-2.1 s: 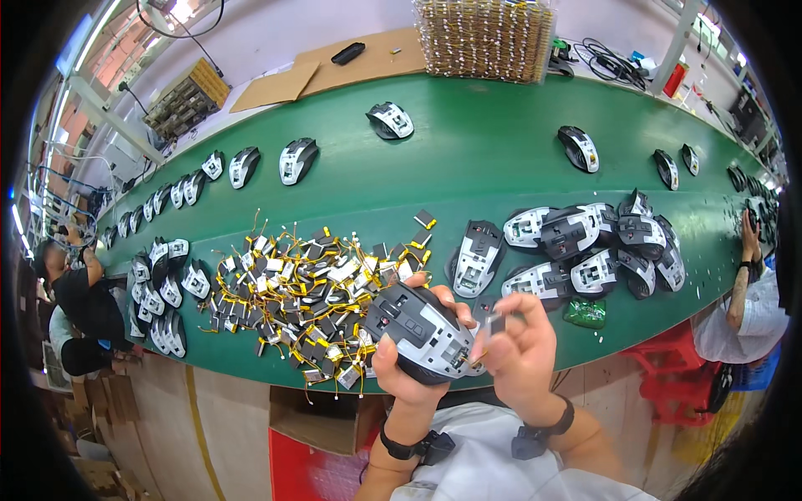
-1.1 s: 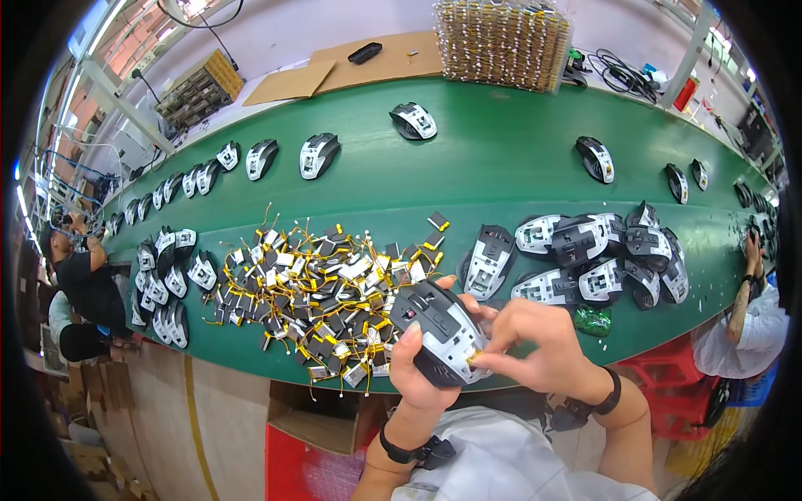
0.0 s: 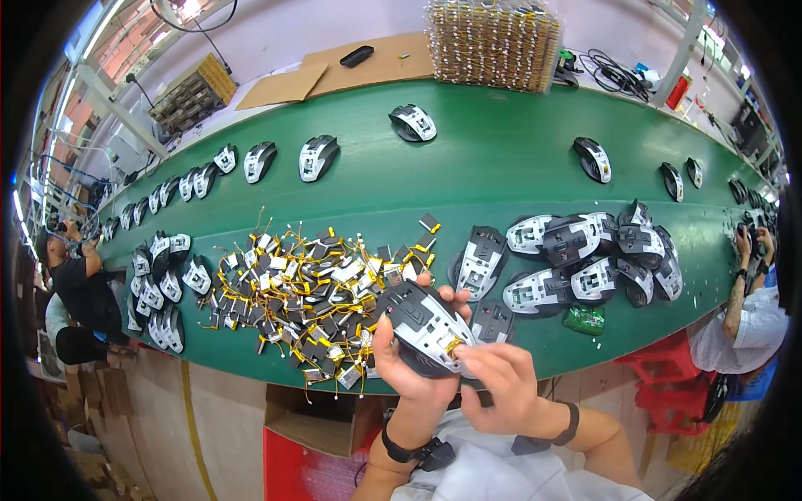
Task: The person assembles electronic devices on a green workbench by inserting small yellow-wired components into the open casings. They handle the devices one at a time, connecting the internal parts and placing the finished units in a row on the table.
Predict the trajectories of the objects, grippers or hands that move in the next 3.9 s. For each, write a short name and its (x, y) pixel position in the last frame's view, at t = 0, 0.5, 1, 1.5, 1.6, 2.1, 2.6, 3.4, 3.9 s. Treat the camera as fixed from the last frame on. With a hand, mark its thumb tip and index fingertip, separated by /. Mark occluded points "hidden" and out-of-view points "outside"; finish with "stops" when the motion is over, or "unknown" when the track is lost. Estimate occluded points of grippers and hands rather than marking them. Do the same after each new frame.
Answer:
black and silver mouse casing: (424, 328) (412, 324) (422, 317) (430, 317) (433, 316) (537, 159) (553, 163) stops
black and silver mouse casing: (412, 123) (412, 123) (412, 123) (412, 123) (412, 123) (412, 123) (371, 103) (335, 385) (347, 346)
small yellow-wired battery: (455, 348) (446, 336) (454, 336) (457, 334) (471, 335) hidden hidden (564, 177) (564, 177)
small yellow-wired battery: hidden hidden hidden hidden hidden hidden hidden (378, 253) (440, 307)
left hand: (375, 318)/(427, 277) (366, 320)/(412, 275) (376, 317)/(420, 275) (387, 311)/(434, 266) (401, 312)/(433, 267) (447, 347)/(448, 298) (372, 343)/(367, 296) (337, 387)/(365, 317) (336, 337)/(372, 288)
right hand: (470, 384)/(458, 366) (469, 367)/(452, 347) (482, 368)/(459, 349) (481, 365)/(477, 334) (467, 363)/(475, 282) (532, 173)/(533, 145) (405, 133)/(405, 96) (369, 254)/(379, 248) (437, 293)/(422, 294)

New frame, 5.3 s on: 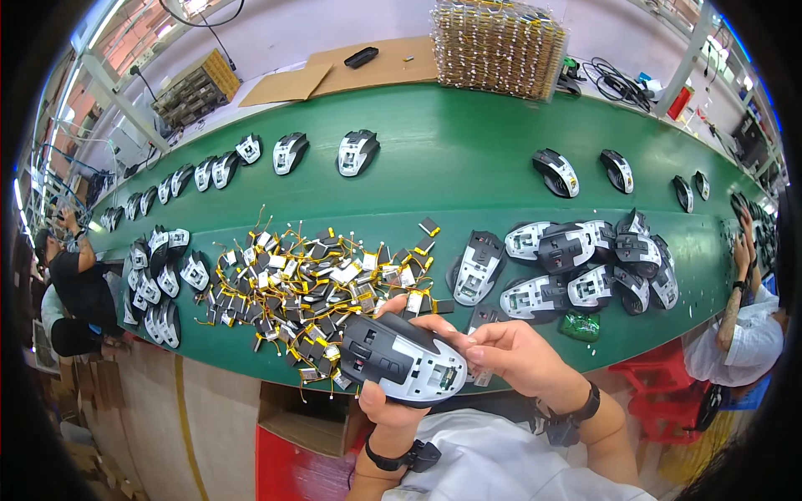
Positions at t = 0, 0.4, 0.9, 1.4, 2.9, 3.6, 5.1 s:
black and silver mouse casing: (403, 361) (401, 357) (411, 369) (412, 371) (409, 354) (411, 333) (439, 323)
small yellow-wired battery: (484, 363) (486, 364) (493, 373) (498, 368) (472, 367) (507, 343) (473, 346)
left hand: (353, 380)/(397, 297) (375, 380)/(396, 293) (396, 417)/(394, 304) (415, 415)/(398, 308) (395, 402)/(407, 296) (387, 361)/(411, 281) (410, 333)/(457, 285)
right hand: (471, 352)/(460, 351) (476, 366)/(473, 370) (475, 380)/(480, 381) (463, 377)/(469, 376) (450, 370)/(452, 372) (504, 357)/(499, 329) (471, 355)/(483, 341)

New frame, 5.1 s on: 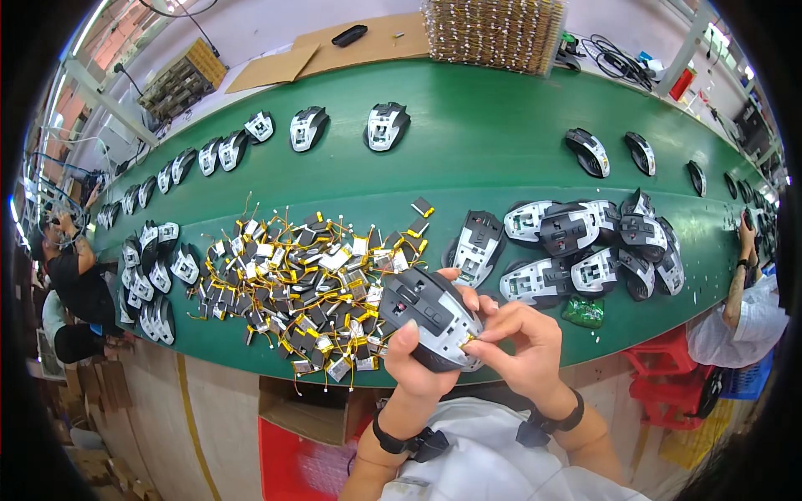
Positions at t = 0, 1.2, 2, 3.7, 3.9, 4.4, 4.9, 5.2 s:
black and silver mouse casing: (431, 319) (420, 326) (463, 188) (542, 160) stops
black and silver mouse casing: (386, 127) (386, 127) (386, 127) (324, 368) (329, 366) (349, 342) (402, 333) (402, 340)
small yellow-wired battery: (470, 342) (454, 339) hidden (557, 174) stops
small yellow-wired battery: hidden hidden hidden (395, 279) (394, 281) (439, 316) (482, 322) (483, 323)
left hand: (401, 329)/(453, 273) (369, 309)/(432, 269) (407, 319)/(419, 252) (294, 368)/(340, 307) (297, 365)/(344, 306) (314, 343)/(360, 282) (361, 335)/(412, 271) (356, 345)/(410, 278)
right hand: (469, 349)/(481, 334) (474, 369)/(461, 355) (464, 222)/(471, 175) (401, 281)/(400, 274) (398, 283)/(394, 277) (439, 314)/(425, 312) (473, 324)/(469, 312) (470, 320)/(471, 313)

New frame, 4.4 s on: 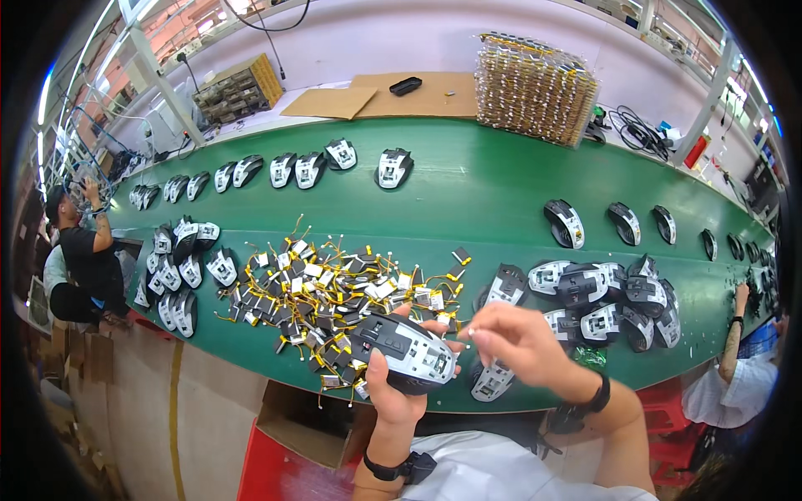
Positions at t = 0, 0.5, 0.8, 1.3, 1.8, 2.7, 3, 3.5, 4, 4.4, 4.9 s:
black and silver mouse casing: (403, 352) (441, 352) (442, 357) (446, 360) (447, 360) (450, 347) (454, 347) (454, 341) (456, 349) (452, 355) (435, 342)
small yellow-wired battery: (476, 341) (506, 353) (507, 354) hidden hidden hidden hidden hidden (506, 375) (495, 384) (501, 378)
left hand: (367, 351)/(408, 308) (412, 348)/(454, 304) (409, 355)/(453, 309) (404, 347)/(450, 301) (412, 345)/(453, 304) (425, 330)/(468, 290) (432, 325)/(467, 293) (415, 320)/(459, 291) (431, 357)/(462, 288) (431, 379)/(450, 292) (396, 348)/(438, 285)
right hand: (477, 338)/(464, 337) (499, 353)/(495, 344) (496, 351)/(498, 345) (506, 393)/(496, 377) (502, 410)/(495, 401) (506, 393)/(500, 377) (506, 394)/(501, 378) (506, 384)/(496, 363) (495, 380)/(488, 365) (482, 385)/(468, 387) (504, 391)/(494, 371)

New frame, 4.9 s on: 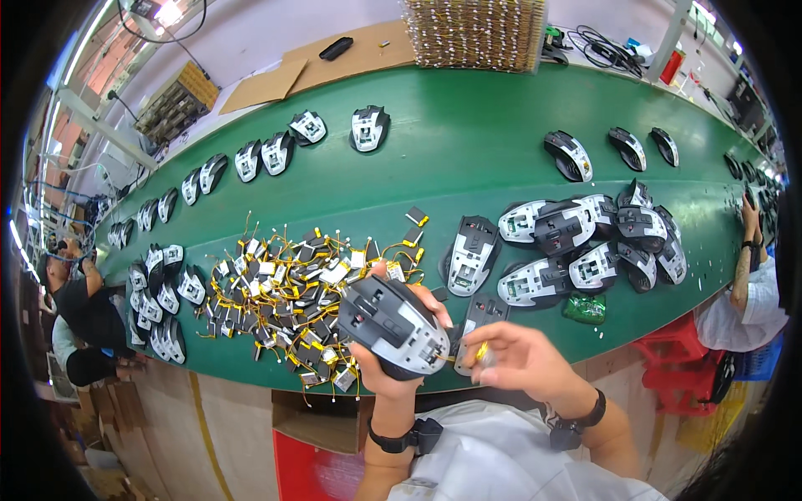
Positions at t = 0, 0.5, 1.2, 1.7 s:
small yellow-wired battery: (477, 354) (468, 336) (450, 351) (449, 350)
left hand: (339, 349)/(381, 263) (354, 332)/(394, 263) (368, 382)/(363, 276) (348, 349)/(385, 266)
right hand: (482, 370)/(469, 348) (477, 346)/(469, 325) (459, 347)/(456, 339) (460, 350)/(463, 344)

